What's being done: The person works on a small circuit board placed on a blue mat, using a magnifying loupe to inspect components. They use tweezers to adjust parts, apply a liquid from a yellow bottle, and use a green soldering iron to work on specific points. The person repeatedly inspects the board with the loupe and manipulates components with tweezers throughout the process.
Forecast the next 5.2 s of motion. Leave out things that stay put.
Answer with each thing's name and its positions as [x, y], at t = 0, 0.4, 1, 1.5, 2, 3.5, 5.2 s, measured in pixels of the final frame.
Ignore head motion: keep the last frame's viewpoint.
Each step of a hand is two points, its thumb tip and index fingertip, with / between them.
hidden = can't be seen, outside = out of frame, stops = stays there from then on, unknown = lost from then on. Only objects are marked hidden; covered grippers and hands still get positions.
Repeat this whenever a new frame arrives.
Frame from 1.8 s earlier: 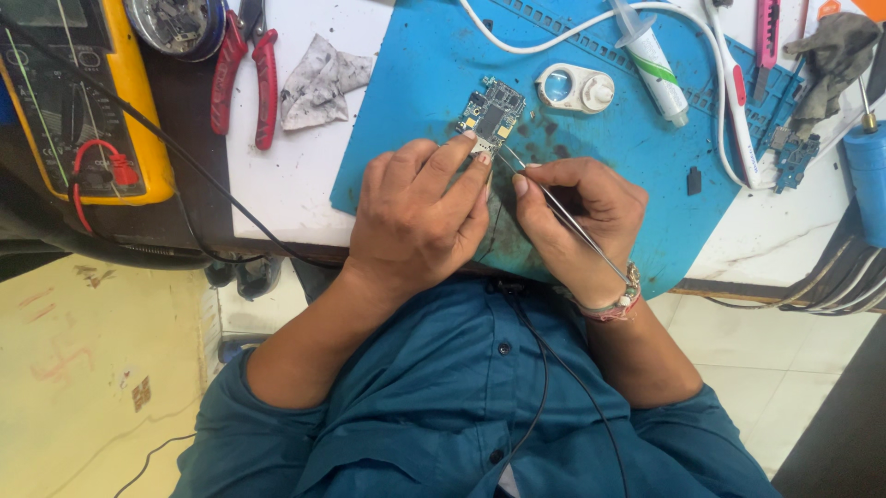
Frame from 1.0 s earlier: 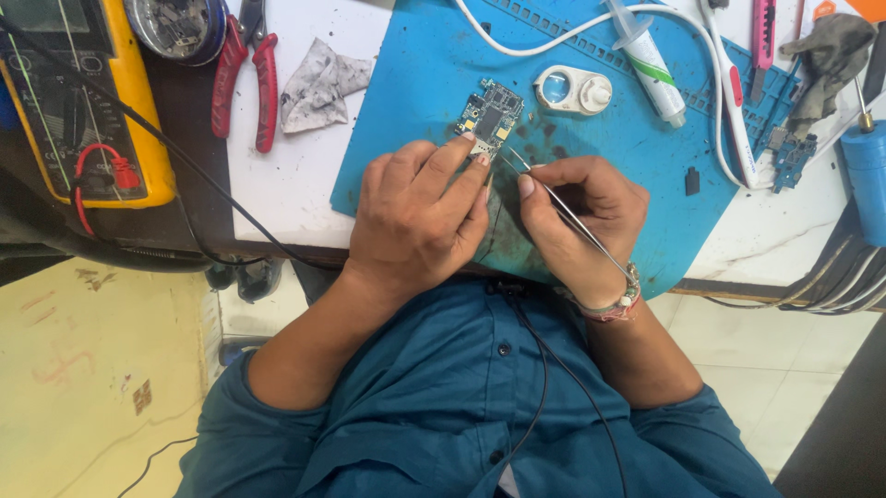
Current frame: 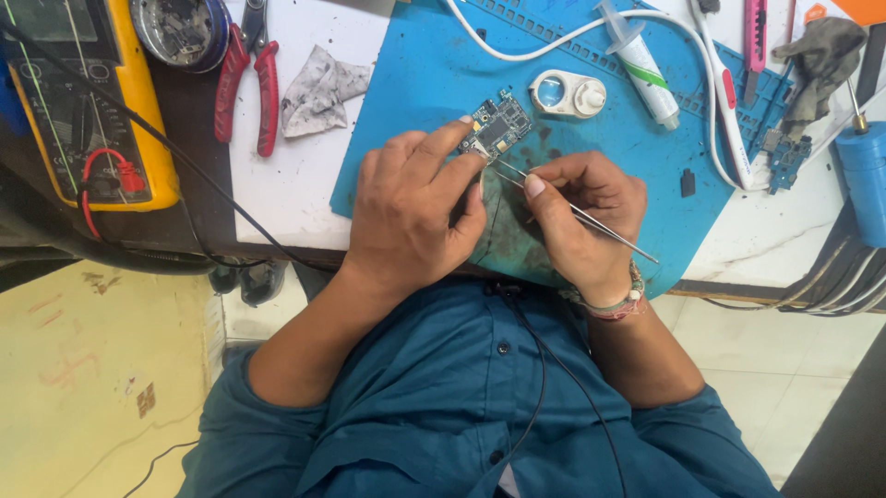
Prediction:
small circuit board: [497, 129] [497, 127] [497, 127] [497, 127] [496, 127] [496, 128] [508, 155]
metal tweezers: [577, 213] [572, 212] [565, 209] [563, 208] [563, 207] [565, 210] [658, 251]
left hand: [474, 191]/[477, 157] [477, 190]/[478, 161] [476, 190]/[479, 161] [476, 191]/[477, 162] [477, 190]/[478, 161] [477, 190]/[478, 160] [638, 36]/outside
right hand: [534, 180]/[537, 181] [527, 181]/[531, 182] [524, 182]/[526, 180] [523, 182]/[527, 180] [522, 182]/[526, 180] [527, 178]/[533, 180] [625, 179]/[656, 137]

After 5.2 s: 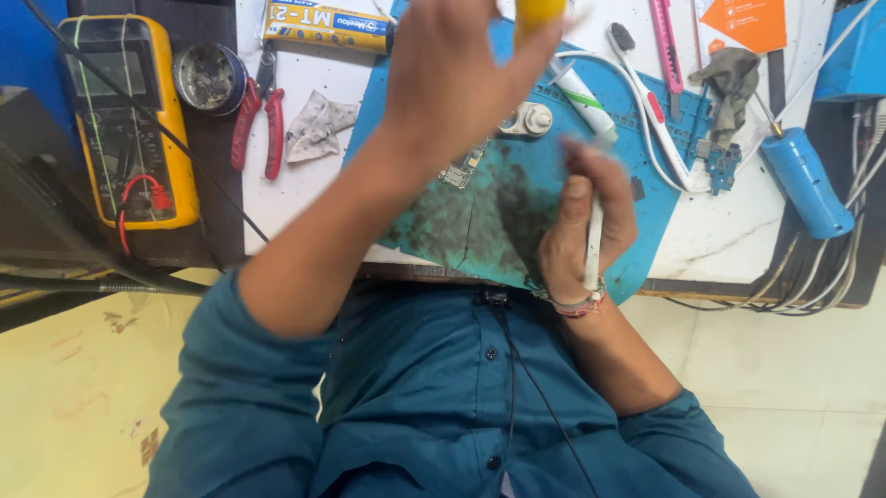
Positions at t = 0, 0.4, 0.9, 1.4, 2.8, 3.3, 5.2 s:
small circuit board: [464, 165] [447, 156] [448, 154] stops
metal tweezers: [594, 238] [570, 211] [579, 204] [572, 208] [573, 212] [573, 212] [636, 35]
yellow squeeze bottle: [540, 17] [519, 173] [526, 183] [520, 184] [519, 184] [520, 184] hidden
left hand: [552, 67]/[522, 20] [464, 213]/[435, 154] [442, 209]/[434, 181] stops
right hand: [559, 179]/[580, 144] [525, 201]/[544, 162] [552, 208]/[550, 174] [552, 206]/[543, 179] [552, 206]/[540, 186] [549, 208]/[540, 187] outside

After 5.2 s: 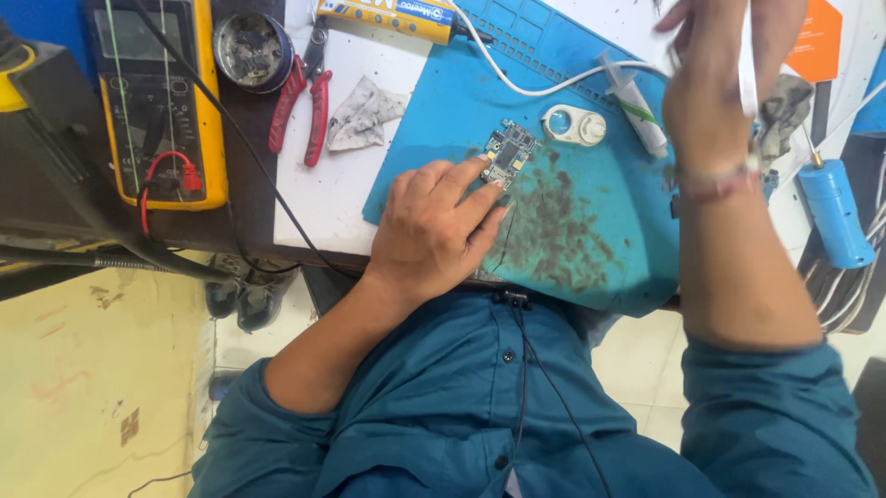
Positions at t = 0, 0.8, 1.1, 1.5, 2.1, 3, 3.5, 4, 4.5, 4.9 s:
metal tweezers: [748, 62] [587, 210] stops
right hand: [688, 12]/outside [542, 195]/[546, 183] [543, 195]/[546, 185] [542, 194]/[545, 186] [541, 195]/[545, 184] [541, 197]/[545, 187] stops

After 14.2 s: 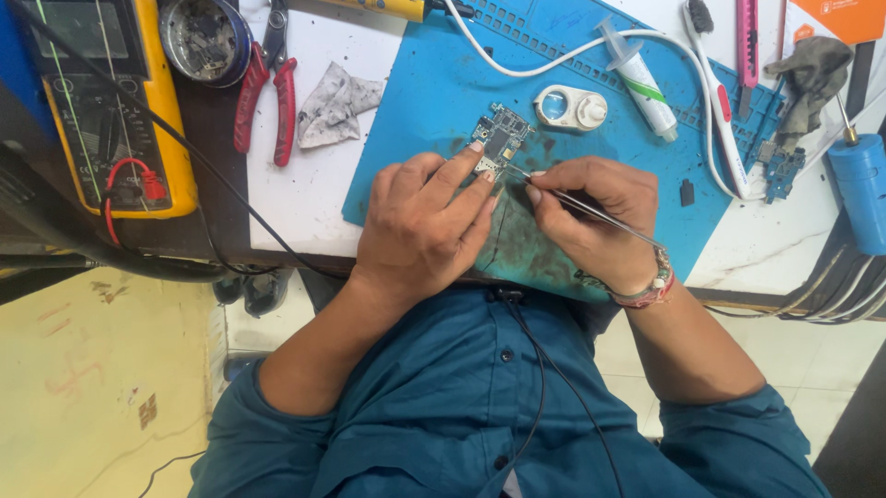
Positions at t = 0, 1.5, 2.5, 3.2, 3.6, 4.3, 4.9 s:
small circuit board: [500, 140] [499, 164] [499, 164] [506, 137] stops
metal tweezers: [586, 206] [816, 21] stops
white and red toothbrush: [720, 100] [694, 31] [758, 71] [595, 207] [614, 215] [611, 217] [616, 225]
pink utility knife: [746, 48] [706, 24] [726, 16] stops
left hand: [489, 205]/[488, 176] outside [529, 340]/[528, 316] [491, 199]/[496, 141] stops
right hand: [540, 191]/[541, 181] [699, 55]/[709, 34] [706, 75]/[721, 53] [538, 195]/[505, 168] [545, 199]/[516, 169] [545, 209]/[512, 179] [552, 212]/[514, 181]

